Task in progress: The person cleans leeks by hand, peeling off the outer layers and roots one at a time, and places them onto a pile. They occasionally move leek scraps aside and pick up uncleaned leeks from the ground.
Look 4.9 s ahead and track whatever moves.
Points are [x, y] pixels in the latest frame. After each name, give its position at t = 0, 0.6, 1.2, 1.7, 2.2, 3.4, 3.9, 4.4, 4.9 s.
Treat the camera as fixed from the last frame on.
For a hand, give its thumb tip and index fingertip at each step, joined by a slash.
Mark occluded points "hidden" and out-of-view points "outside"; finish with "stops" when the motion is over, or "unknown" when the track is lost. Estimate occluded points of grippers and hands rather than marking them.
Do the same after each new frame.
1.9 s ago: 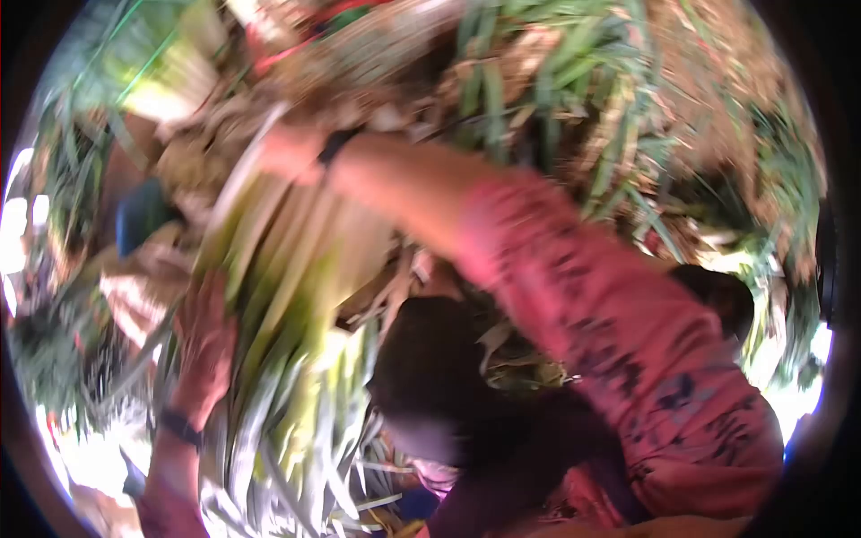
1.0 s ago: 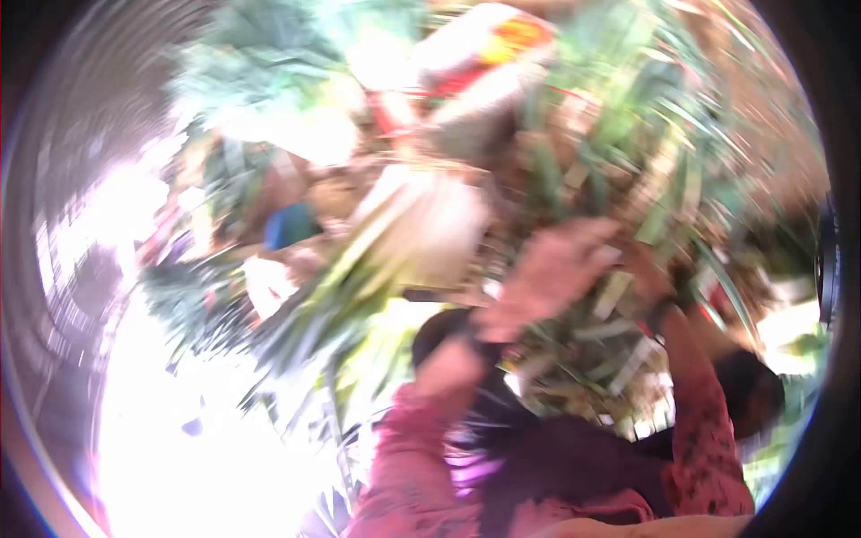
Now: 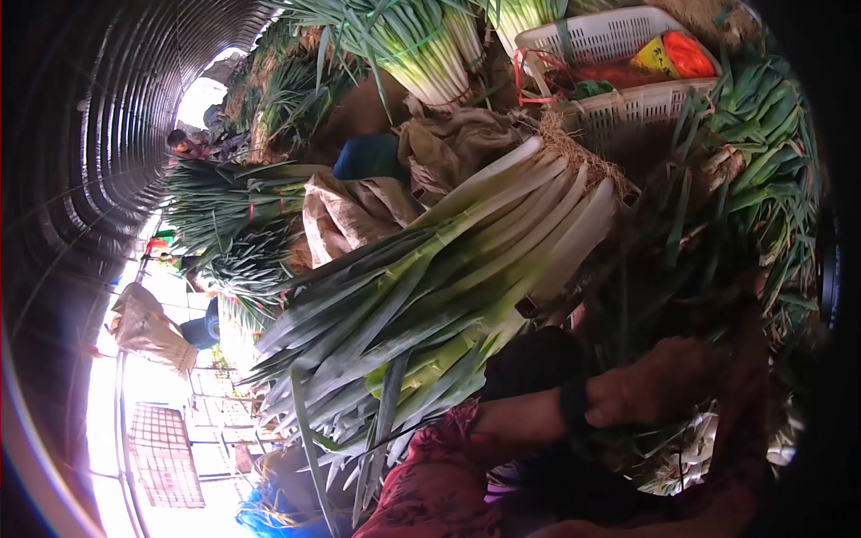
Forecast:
large thick leek: hidden hidden [759, 366] [708, 418] [781, 277] [765, 331] hidden [787, 398] [775, 381]
left hand: [702, 393]/[716, 370] [715, 397]/[735, 368] [719, 296]/[715, 278] [765, 360]/[762, 344] [751, 320]/[758, 283] [707, 358]/[719, 326] [771, 398]/[769, 360] unknown
right hand: [733, 229]/[735, 222] [737, 280]/[746, 260] [725, 379]/[714, 391] [624, 462]/[625, 457] [742, 374]/[758, 346] [668, 464]/[686, 437] [711, 462]/[732, 439] [668, 501]/[675, 479] [664, 522]/[671, 500]

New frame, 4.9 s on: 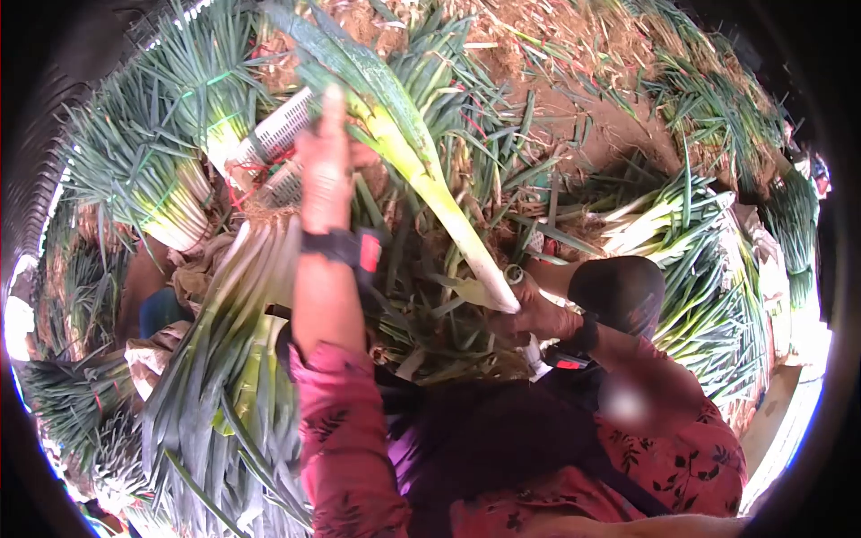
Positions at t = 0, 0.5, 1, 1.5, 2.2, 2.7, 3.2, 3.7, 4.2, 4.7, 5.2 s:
large thick leek: [424, 182] [379, 208] [399, 271] [414, 357] [416, 373] [432, 380] [362, 353] [308, 184] [291, 239] [260, 246] [290, 252]
handful of leek scraps: hidden [521, 278] [488, 245] [510, 256] [501, 281] hidden hidden hidden hidden hidden hidden
left hand: [336, 98]/[342, 113] [380, 185]/[391, 199] [408, 290]/[403, 269] [423, 383]/[414, 355] [419, 402]/[415, 366] [445, 399]/[421, 369] [373, 373]/[364, 341] [324, 183]/[314, 165] [246, 202]/[279, 187] [224, 229]/[225, 218] [240, 230]/[261, 230]
right hand: [495, 325]/[484, 315] [422, 297]/[409, 292] [491, 259]/[489, 253] [490, 256]/[489, 253] [500, 275]/[494, 264] [461, 298]/[462, 285] [522, 273]/[525, 271] [379, 244]/[361, 213] [361, 278]/[355, 270] [476, 270]/[468, 253] [365, 271]/[362, 257]

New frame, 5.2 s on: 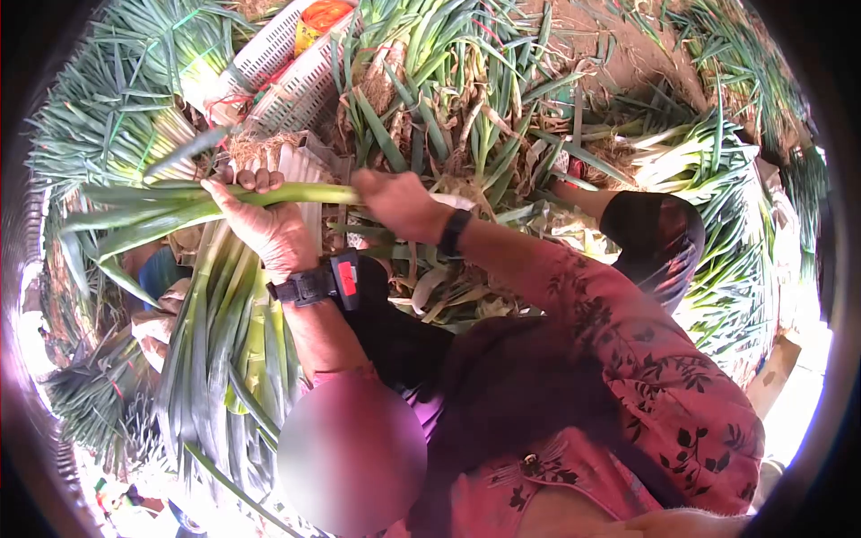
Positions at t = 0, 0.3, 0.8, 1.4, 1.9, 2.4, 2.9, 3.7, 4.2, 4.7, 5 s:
large thick leek: [276, 195] [288, 198] [303, 189] [309, 183] [263, 213] [307, 188] [276, 190] [195, 253] [148, 250] [216, 247] [291, 229]
left hand: [208, 183]/[235, 176] [203, 178]/[237, 144] [179, 192]/[223, 145] [218, 166]/[271, 142] [155, 219]/[195, 178] [237, 145]/[251, 139] [241, 145]/[244, 152] [173, 222]/[181, 211] [175, 218]/[182, 178] [215, 215]/[220, 191] [254, 206]/[282, 188]
right hand: [371, 204]/[367, 187] [469, 234]/[470, 217] [492, 214]/[497, 202] [351, 162]/[350, 180] [496, 197]/[487, 188] [445, 262]/[433, 267] [439, 291]/[443, 258] [363, 250]/[360, 223] [519, 259]/[520, 256] [410, 287]/[404, 259] [458, 313]/[458, 296]

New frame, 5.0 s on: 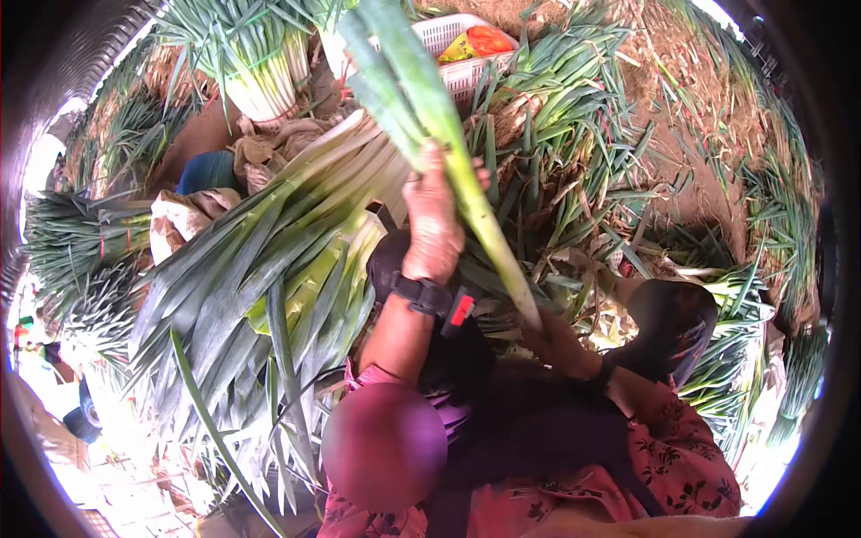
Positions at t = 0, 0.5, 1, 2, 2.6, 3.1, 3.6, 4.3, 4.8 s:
large thick leek: [464, 182] [247, 139] [334, 226] [352, 216] [352, 216] [352, 216] hidden hidden hidden
slender leek with spreading leaves: hidden hidden hidden hidden [623, 218] [623, 218] [585, 210] [520, 200] [529, 170]
left hand: [437, 145]/[455, 150] [175, 133]/[200, 115] [341, 278]/[327, 245] [321, 291]/[321, 232] [382, 306]/[382, 251] [606, 221]/[601, 191] [582, 192]/[576, 187] [524, 134]/[532, 144] [501, 123]/[522, 129]
right hand: [523, 331]/[526, 318] [409, 134]/[399, 111] [384, 167]/[377, 167] [384, 179]/[380, 174] [539, 247]/[537, 240] [540, 254]/[532, 255] [542, 241]/[543, 227] [518, 205]/[514, 190] [574, 207]/[556, 203]

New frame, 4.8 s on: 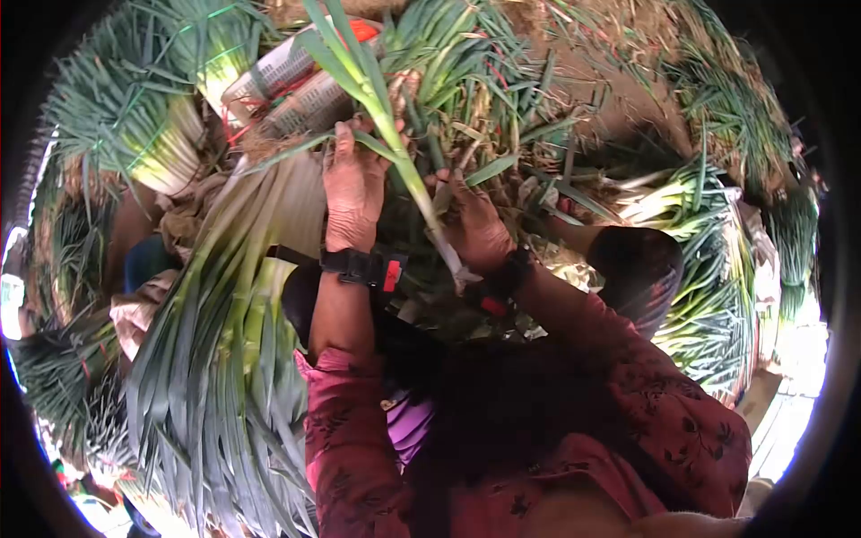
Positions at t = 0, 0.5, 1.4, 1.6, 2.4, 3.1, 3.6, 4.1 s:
slender leek with spreading leaves: [400, 155] [308, 148] [363, 109] [357, 104] [320, 107] [280, 148] [339, 135] [363, 137]
left hand: [339, 126]/[368, 120] [281, 115]/[297, 100] [347, 110]/[367, 96] [341, 107]/[351, 92] [307, 123]/[313, 114] [265, 134]/[273, 121] [336, 116]/[345, 111] [337, 138]/[353, 121]
right hand: [455, 176]/[436, 179] [517, 303]/[509, 293] [428, 207]/[418, 221] [437, 220]/[431, 219] [423, 247]/[423, 237] [610, 298]/[602, 271] [429, 250]/[430, 231] [472, 174]/[475, 174]

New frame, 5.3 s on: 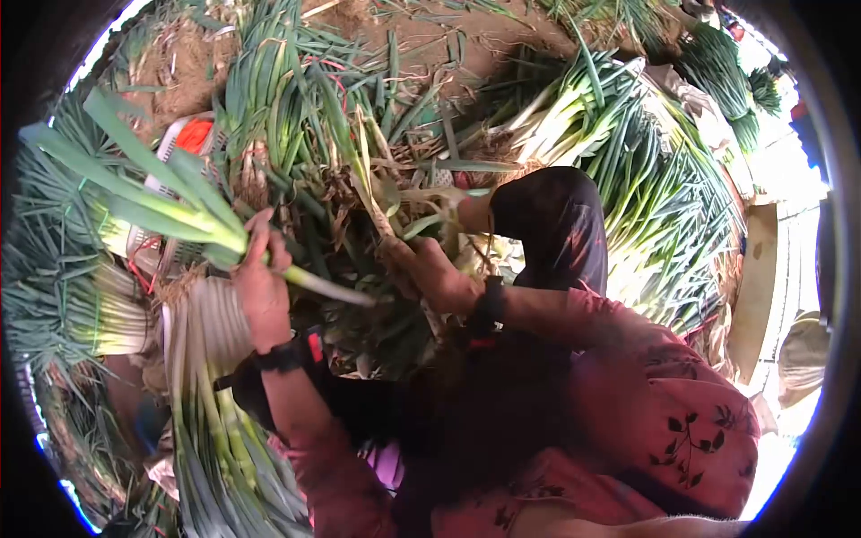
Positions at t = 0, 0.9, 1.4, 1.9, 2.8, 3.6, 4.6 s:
slender leek with spreading leaves: [256, 256] [261, 248] [284, 264] [255, 262] [268, 253] [257, 257] [200, 286]
thin leek with dry outer skin: [361, 182] [268, 203] [281, 223] [275, 222] [282, 123] [271, 209] [208, 252]
left hand: [262, 221]/[268, 212] [267, 227]/[274, 211] [277, 223]/[270, 210] [232, 216]/[236, 204] [271, 230]/[278, 215] [263, 217]/[256, 213] [197, 255]/[209, 237]
right hand: [389, 242]/[391, 269] [344, 244]/[334, 218] [336, 270]/[333, 253] [333, 251]/[327, 229] [352, 214]/[348, 229] [345, 285]/[343, 267] [387, 252]/[391, 263]

